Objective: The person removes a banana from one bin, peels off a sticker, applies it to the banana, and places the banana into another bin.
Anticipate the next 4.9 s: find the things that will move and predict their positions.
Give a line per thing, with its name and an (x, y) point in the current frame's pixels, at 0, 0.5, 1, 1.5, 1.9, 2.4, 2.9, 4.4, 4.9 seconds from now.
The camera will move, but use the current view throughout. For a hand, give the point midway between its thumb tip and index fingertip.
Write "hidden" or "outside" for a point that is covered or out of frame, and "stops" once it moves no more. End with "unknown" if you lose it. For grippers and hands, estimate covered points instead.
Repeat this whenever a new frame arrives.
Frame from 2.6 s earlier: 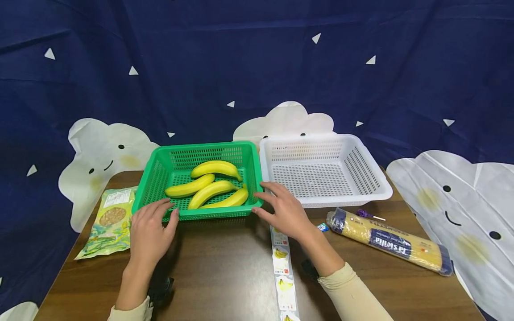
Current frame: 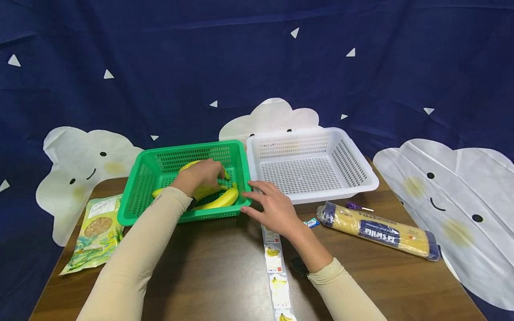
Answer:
yellow banana: (206, 192) (204, 192) (202, 180) (201, 178) (201, 179) (208, 218) (218, 265) (239, 272) (240, 272)
left hand: (234, 183) (230, 186) (233, 167) (232, 155) (231, 153) (237, 189) (246, 230) (258, 237) (258, 237)

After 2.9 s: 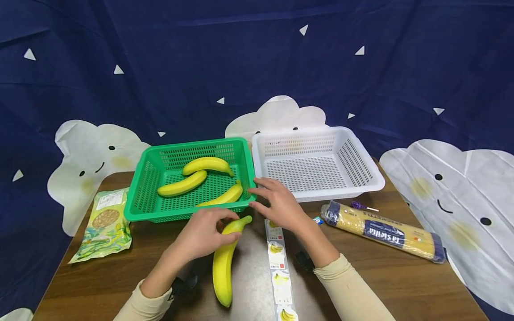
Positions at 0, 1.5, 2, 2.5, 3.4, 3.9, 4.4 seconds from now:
yellow banana: (222, 259) (243, 267) (243, 267) (243, 267) (249, 270) stops
white strip of banana stickers: (279, 270) (279, 270) (279, 270) (279, 270) (282, 271) (287, 274) (287, 281)
white sticker with banana picture: (275, 231) (275, 231) (275, 231) (275, 231) (277, 231) (281, 233) (275, 245)
left hand: (250, 226) (261, 234) (261, 234) (260, 233) (264, 235) (264, 231) (269, 228)

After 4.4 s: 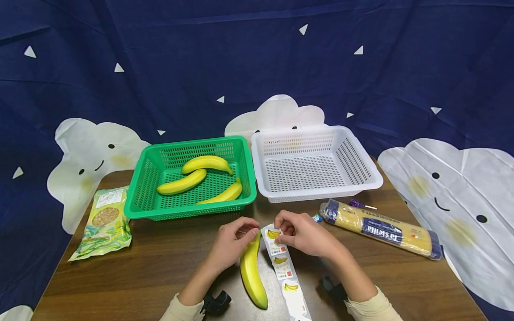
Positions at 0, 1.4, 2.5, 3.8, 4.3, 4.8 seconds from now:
white sticker with banana picture: (275, 241) (279, 248) (263, 253) (254, 257) stops
left hand: (269, 225) (280, 235) (263, 247) stops
right hand: (286, 233) (294, 237) (278, 241) (270, 247) (270, 250) (269, 253)

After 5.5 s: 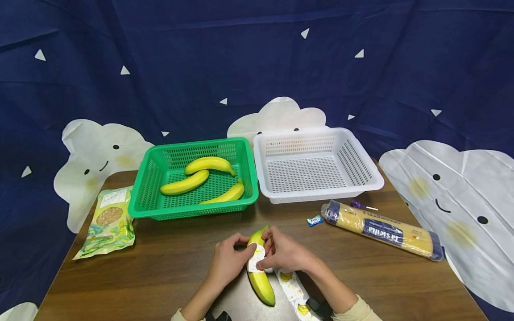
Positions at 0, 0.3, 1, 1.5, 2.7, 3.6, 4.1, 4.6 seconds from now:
yellow banana: (256, 267) (256, 267) (257, 268) (257, 267) (258, 272) (273, 256) (294, 220) (301, 184)
white sticker with banana picture: (256, 258) (256, 258) (257, 259) (257, 258) (258, 262) (274, 245) (296, 211) (303, 175)
left hand: (264, 239) (263, 239) (263, 241) (257, 221) (273, 191) stops
right hand: (270, 249) (270, 247) (269, 240) (266, 235) (265, 242) (281, 224) (303, 193) (309, 161)

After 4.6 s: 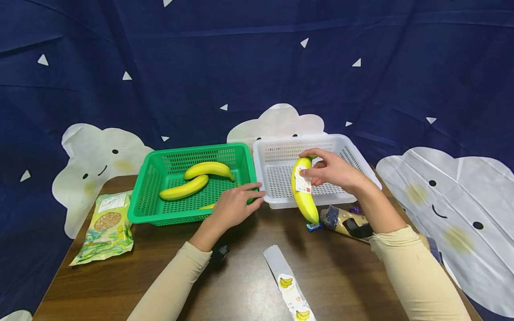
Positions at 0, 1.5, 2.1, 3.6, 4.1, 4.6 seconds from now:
yellow banana: (301, 189) (276, 178) (272, 181) stops
white sticker with banana picture: (303, 180) (275, 172) (274, 178) stops
right hand: (308, 166) (280, 163) (277, 171) (283, 168) (285, 157) (287, 182)

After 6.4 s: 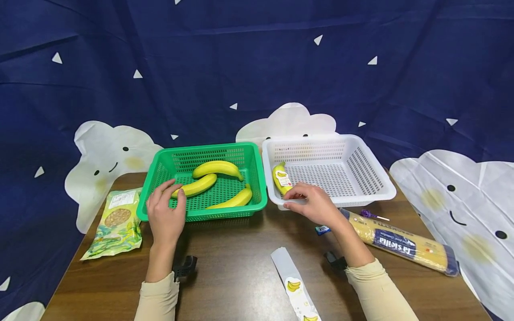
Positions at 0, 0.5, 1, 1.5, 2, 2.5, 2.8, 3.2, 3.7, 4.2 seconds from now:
yellow banana: (234, 202) (234, 202) (234, 202) (234, 202) (234, 202) (234, 202) (241, 200) (236, 197) (236, 185) (241, 183)
left hand: (195, 186) (223, 179) (245, 180) (250, 182) (253, 181) (255, 192) (251, 198) (251, 192) (255, 173) (259, 168)
right hand: (294, 201) (293, 201) (282, 198) (271, 201) stops

